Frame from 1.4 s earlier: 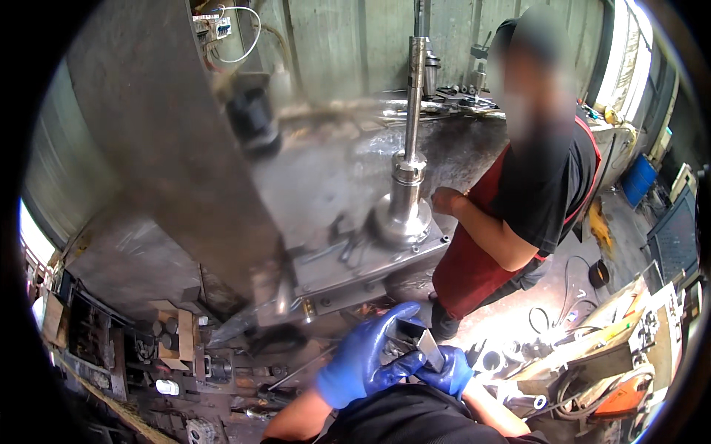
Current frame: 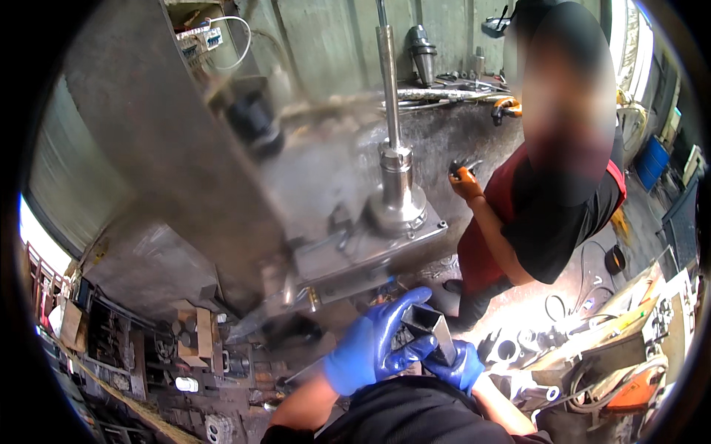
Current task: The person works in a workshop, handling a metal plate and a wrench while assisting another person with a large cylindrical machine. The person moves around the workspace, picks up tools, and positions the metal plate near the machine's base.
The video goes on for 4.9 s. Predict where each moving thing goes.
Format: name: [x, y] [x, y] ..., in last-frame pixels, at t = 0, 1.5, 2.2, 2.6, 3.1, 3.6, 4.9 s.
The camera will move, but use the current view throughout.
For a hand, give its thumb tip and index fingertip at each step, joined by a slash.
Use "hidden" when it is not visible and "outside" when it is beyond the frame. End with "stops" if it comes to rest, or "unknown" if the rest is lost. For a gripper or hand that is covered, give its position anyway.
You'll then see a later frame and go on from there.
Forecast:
rectangular steel tube: [435, 332] [443, 333] [440, 341] [435, 342] [434, 333] [426, 334] [420, 337]
left hand: [430, 341]/[424, 292] [440, 338]/[434, 289] [440, 346]/[433, 307] [437, 349]/[430, 313] [436, 344]/[427, 301] [432, 342]/[416, 309] [407, 321]/[405, 282]

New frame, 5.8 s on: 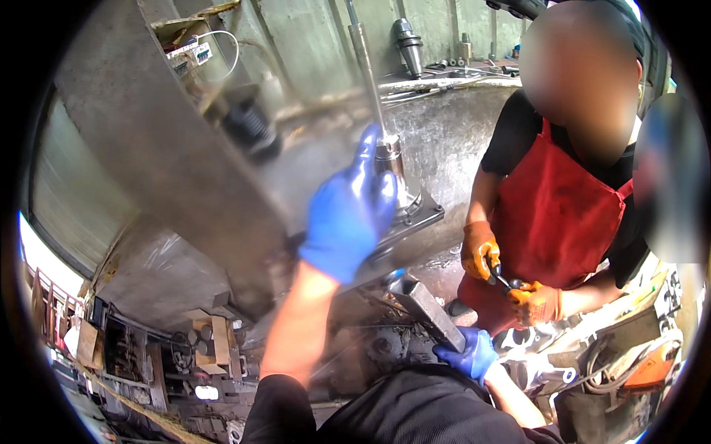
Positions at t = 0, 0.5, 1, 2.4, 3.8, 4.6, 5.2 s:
left hand: [386, 182]/[378, 132] [372, 171]/[370, 130] [370, 170]/[375, 138] [362, 152]/[368, 134] [363, 150]/[369, 121] [358, 153]/[370, 130] [361, 157]/[370, 131]

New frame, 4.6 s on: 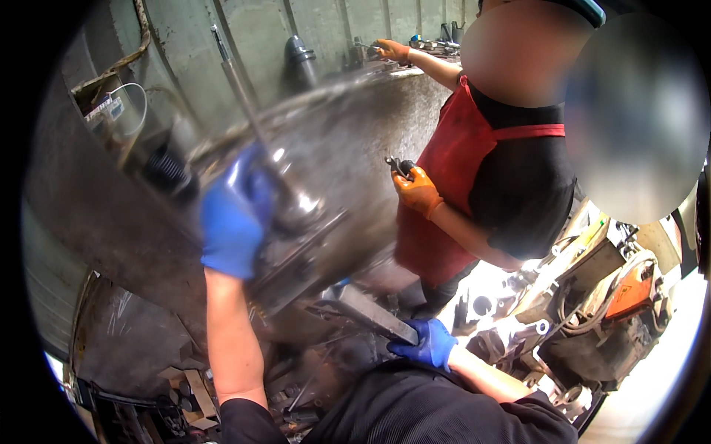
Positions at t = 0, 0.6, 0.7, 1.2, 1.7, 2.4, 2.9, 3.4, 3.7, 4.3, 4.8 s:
rectangular steel tube: [375, 314] [380, 313] [381, 313] [374, 318] [337, 364] [335, 384] [392, 365] [435, 365] [438, 365] [430, 413] outside
left hand: [254, 174]/[261, 150] [257, 177]/[261, 152] [258, 178]/[262, 151] [344, 324]/[324, 280] [309, 381]/[278, 367] [299, 393]/[293, 380] [342, 354]/[349, 348] [412, 355]/[409, 352] [416, 347]/[412, 334] [431, 367]/[431, 361] [462, 434]/[463, 430]
right hand: [393, 348]/[394, 328] [393, 348]/[396, 332] [394, 349]/[396, 332] [390, 350]/[394, 333] [374, 376]/[373, 359] [366, 393]/[365, 374] [420, 381]/[424, 363] [450, 394]/[462, 375] [448, 398]/[460, 388] outside outside

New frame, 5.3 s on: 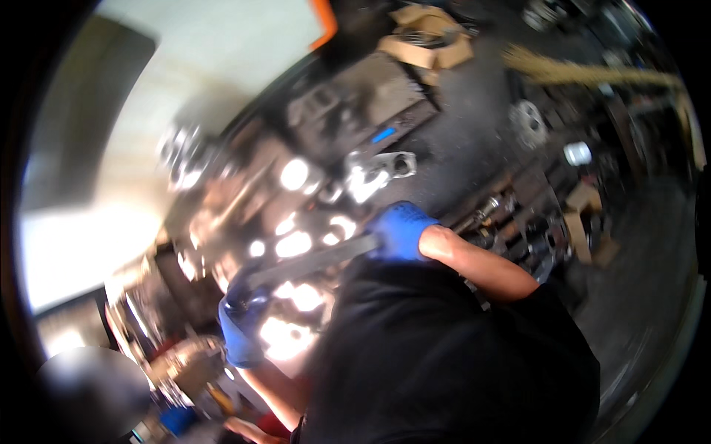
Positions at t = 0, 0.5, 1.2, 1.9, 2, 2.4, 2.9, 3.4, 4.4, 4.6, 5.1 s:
rectangular steel tube: [311, 261] [461, 204] [538, 66] [560, 7] [554, 2] outside outside outside outside [610, 0] [638, 30]
left hand: [265, 290]/[262, 269] [437, 171]/[428, 155] [523, 29]/[519, 27] outside outside outside outside outside unknown
right hand: [375, 251]/[374, 235] [478, 244]/[484, 231] [553, 106]/[555, 104] [569, 33]/[571, 35] [568, 28]/[569, 29] [565, 3]/[564, 2] outside outside outside/[602, 1] [611, 4]/[615, 13] [633, 33]/[637, 37]

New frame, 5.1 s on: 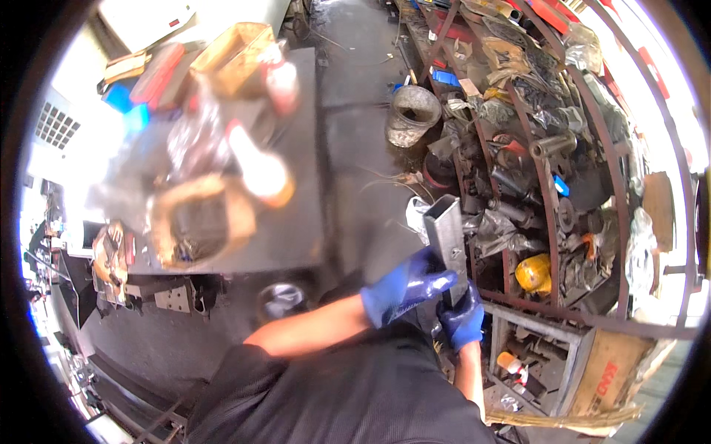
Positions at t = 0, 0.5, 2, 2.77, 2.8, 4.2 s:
rectangular steel tube: [450, 250] [427, 98] outside outside outside outside
left hand: [457, 276]/[461, 257] [440, 118]/[435, 110] outside outside outside outside
right hand: [439, 300]/[454, 277] [447, 160]/[450, 128] outside outside outside outside

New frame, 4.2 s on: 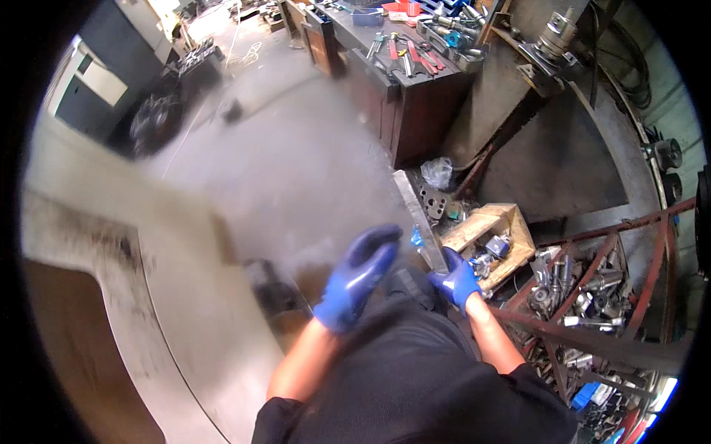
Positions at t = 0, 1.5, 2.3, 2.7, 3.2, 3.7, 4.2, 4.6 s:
rectangular steel tube: [421, 223] [428, 59] stops
left hand: [389, 249]/[395, 231] [317, 51]/[324, 52] [393, 66]/[400, 69] [401, 64]/[408, 69] [388, 68]/[392, 73] [391, 70]/[392, 74] [420, 77]/[426, 78] [425, 81]/[433, 84]
right hand: [428, 274]/[438, 248] [423, 83]/[429, 85] [605, 60]/[617, 57] [645, 153]/[653, 152] [659, 160]/[666, 162] [650, 117]/[655, 122] [594, 32]/[594, 41] [626, 85]/[620, 82]

